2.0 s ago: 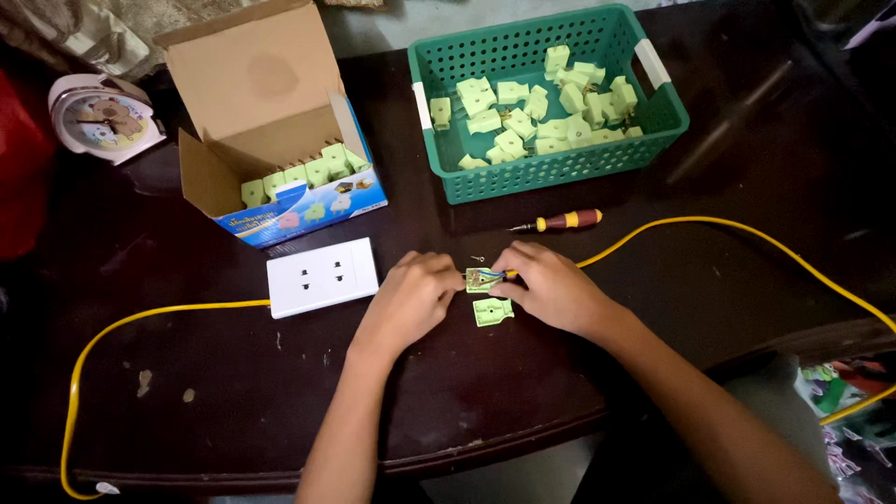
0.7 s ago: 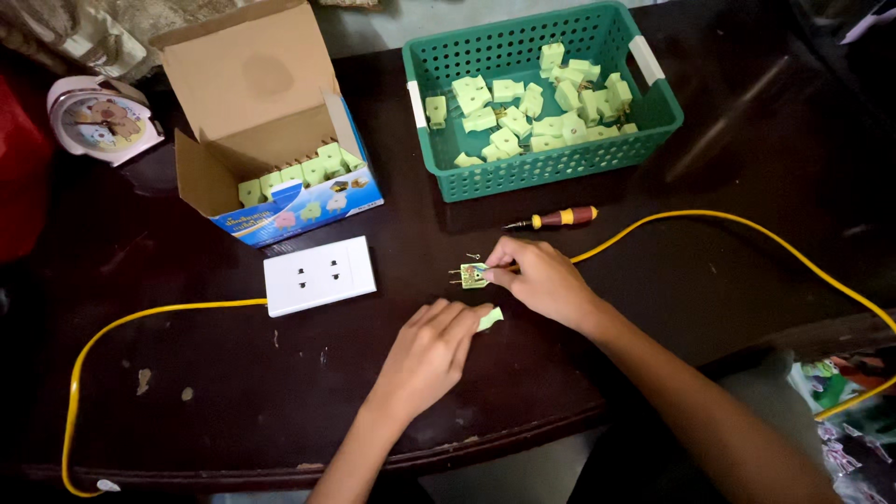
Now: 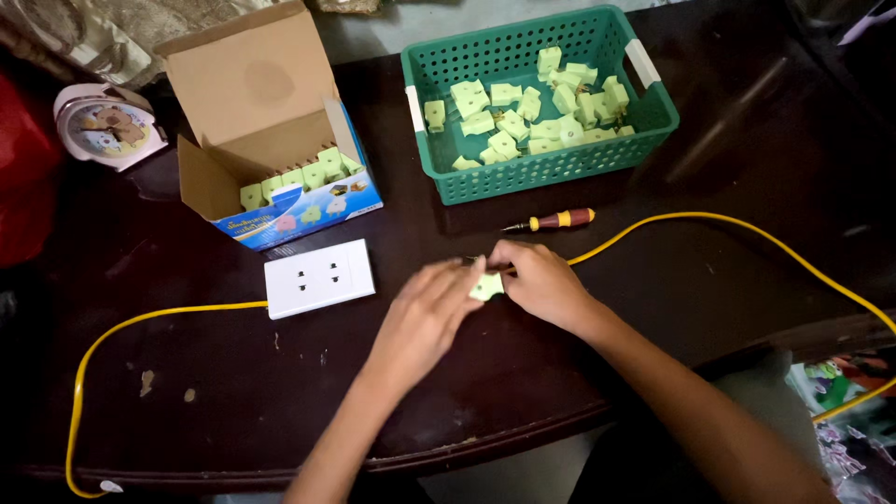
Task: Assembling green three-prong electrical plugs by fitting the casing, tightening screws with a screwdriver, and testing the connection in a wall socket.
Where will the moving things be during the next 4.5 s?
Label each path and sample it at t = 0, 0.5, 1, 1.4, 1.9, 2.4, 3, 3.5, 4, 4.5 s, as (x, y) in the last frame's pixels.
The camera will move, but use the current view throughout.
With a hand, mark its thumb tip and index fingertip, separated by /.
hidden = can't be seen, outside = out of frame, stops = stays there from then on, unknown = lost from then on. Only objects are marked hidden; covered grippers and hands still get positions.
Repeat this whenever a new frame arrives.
green plug body with prongs: (476, 278) (479, 279) (481, 279) (484, 276) (505, 249) (510, 241) (494, 240) (489, 242) (501, 220) (454, 227)
green plug casing cover: (486, 286) (481, 276) (482, 277) (486, 276) (506, 246) (510, 239) (497, 237) (490, 239) (504, 219) (456, 227)
yellow power cable: (697, 214) (696, 216) (698, 215) (695, 216) (715, 214) (725, 217) (706, 227) (698, 233) (689, 239) (645, 260)
left hand: (481, 302)/(482, 270) (474, 289)/(478, 275) (475, 294)/(473, 277) (471, 293)/(477, 270) (462, 254)/(453, 229) (481, 257)/(476, 258) (494, 249)/(490, 245) (482, 242)/(483, 210) (493, 252)/(495, 222) (450, 232)/(456, 222)
right hand: (500, 278)/(493, 269) (494, 276)/(493, 271) (501, 284)/(494, 278) (494, 289)/(485, 271) (511, 260)/(520, 256) (513, 252)/(522, 250) (508, 251)/(499, 246) (507, 250)/(500, 247) (509, 238)/(508, 237) (474, 248)/(471, 231)

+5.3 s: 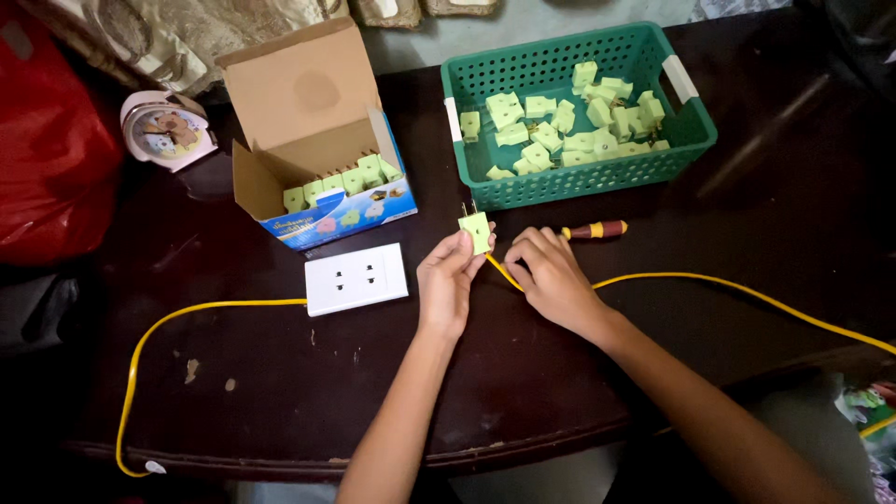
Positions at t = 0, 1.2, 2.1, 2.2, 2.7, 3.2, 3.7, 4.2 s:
green plug body with prongs: (476, 232) (508, 246) (476, 231) (476, 231) (477, 232) stops
green plug casing cover: (476, 232) (508, 246) (478, 231) (477, 231) (480, 233) stops
red and yellow screwdriver: (585, 231) (585, 231) (550, 221) (536, 227) (529, 236) (538, 241) stops
yellow power cable: (686, 276) (717, 277) (700, 278) (699, 277) (700, 275) (701, 268) stops
left hand: (468, 231)/(479, 228) (498, 244)/(509, 241) (475, 235)/(477, 229) (475, 236)/(476, 230) (477, 238)/(475, 229) (484, 242)/(480, 233) stops
right hand: (510, 267)/(510, 265) (515, 246)/(522, 236) (552, 229)/(546, 223) (538, 234)/(532, 227) (532, 236)/(522, 229) (533, 248)/(540, 235) (523, 245)/(531, 234) (532, 251)/(533, 237)

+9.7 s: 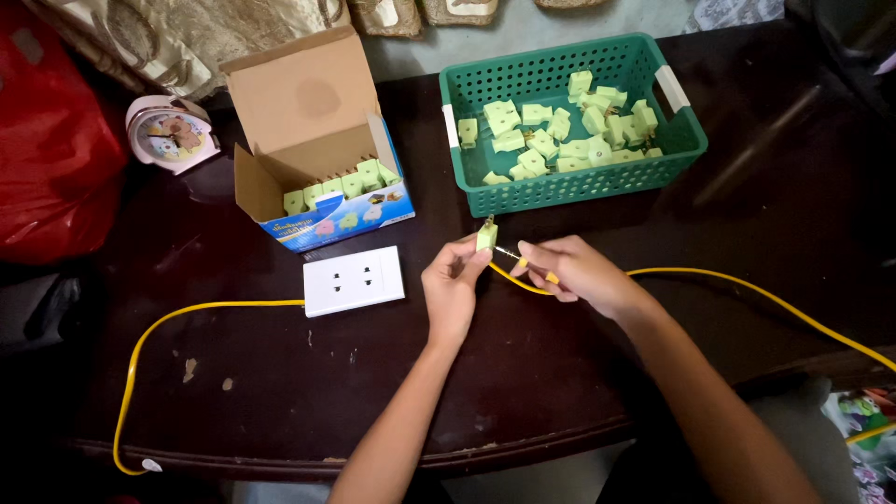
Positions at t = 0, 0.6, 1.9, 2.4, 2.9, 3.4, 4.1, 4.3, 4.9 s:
green plug body with prongs: (486, 239) (479, 236) (385, 262) (365, 262) (369, 269) (367, 268) (366, 268) (370, 256) (370, 250)
green plug casing cover: (489, 239) (482, 236) (385, 262) (365, 262) (369, 269) (367, 268) (366, 268) (370, 256) (370, 250)
red and yellow screwdriver: (535, 269) (544, 239) (567, 239) stops
yellow power cable: (696, 272) (693, 271) (591, 257) (572, 261) (579, 270) (578, 269) (578, 270) (579, 268) (580, 263)
left hand: (488, 251)/(483, 240) (483, 248)/(473, 226) (376, 300)/(301, 243) (378, 306)/(311, 250) (380, 308)/(317, 251) stops
right hand: (517, 243)/(527, 279) (534, 243)/(538, 236) (382, 271)/(378, 251) (358, 276)/(365, 255) (365, 291)/(365, 244) (364, 287)/(364, 261) (362, 285)/(365, 261) (362, 275)/(364, 255) (365, 267)/(366, 240)

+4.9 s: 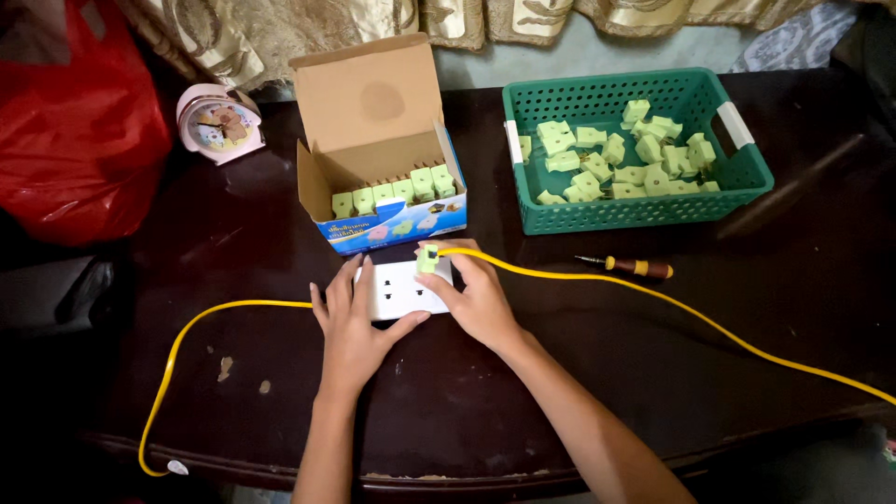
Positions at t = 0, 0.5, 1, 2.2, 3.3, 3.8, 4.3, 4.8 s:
green plug body with prongs: (427, 260) (420, 271) (422, 271) (418, 280) (417, 279) (416, 279) (415, 278) (423, 262)
green plug casing cover: (427, 260) (420, 271) (422, 271) (418, 280) (417, 279) (416, 279) (415, 278) (423, 262)
right hand: (420, 277)/(424, 250) (416, 287)/(420, 266) (418, 286)/(424, 268) (426, 288)/(424, 252) (416, 295)/(414, 271) (417, 294)/(417, 273) (412, 291)/(414, 267) (416, 278)/(423, 249)

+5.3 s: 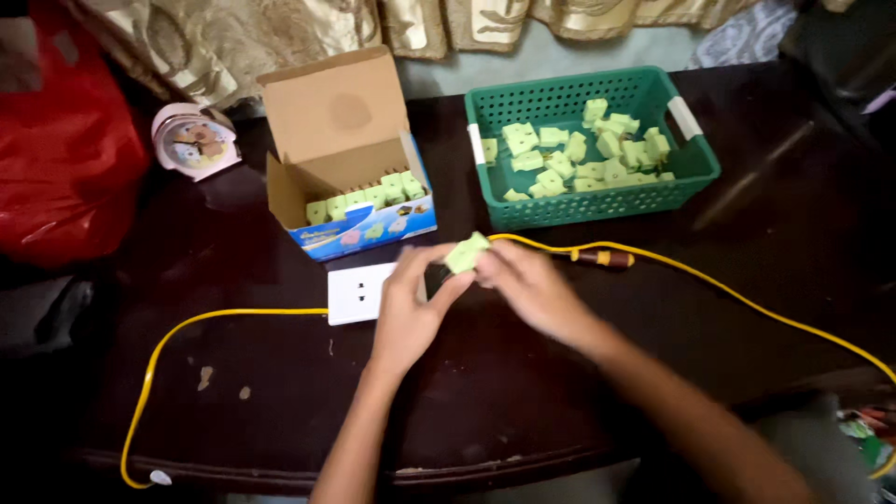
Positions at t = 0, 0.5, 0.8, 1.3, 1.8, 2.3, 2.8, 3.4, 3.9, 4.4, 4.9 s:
green plug body with prongs: (466, 253) (516, 266) (519, 283) stops
green plug casing cover: (466, 253) (517, 265) (519, 280) stops
red and yellow screwdriver: (591, 256) (591, 256) (585, 259) (575, 236) (546, 247) stops
yellow power cable: (675, 265) (733, 232) (738, 238) (729, 232) stops
left hand: (474, 275)/(460, 245) (514, 279)/(514, 255) (514, 298)/(515, 274) (524, 294)/(519, 267) stops
right hand: (485, 258)/(471, 259) (593, 252)/(601, 234) (589, 271)/(596, 254) (569, 237)/(578, 218) (541, 242)/(545, 230) (537, 249)/(534, 222) (542, 240)/(541, 214) (542, 239)/(541, 205) (555, 228)/(545, 218) (556, 227)/(535, 211) (549, 228)/(542, 222)

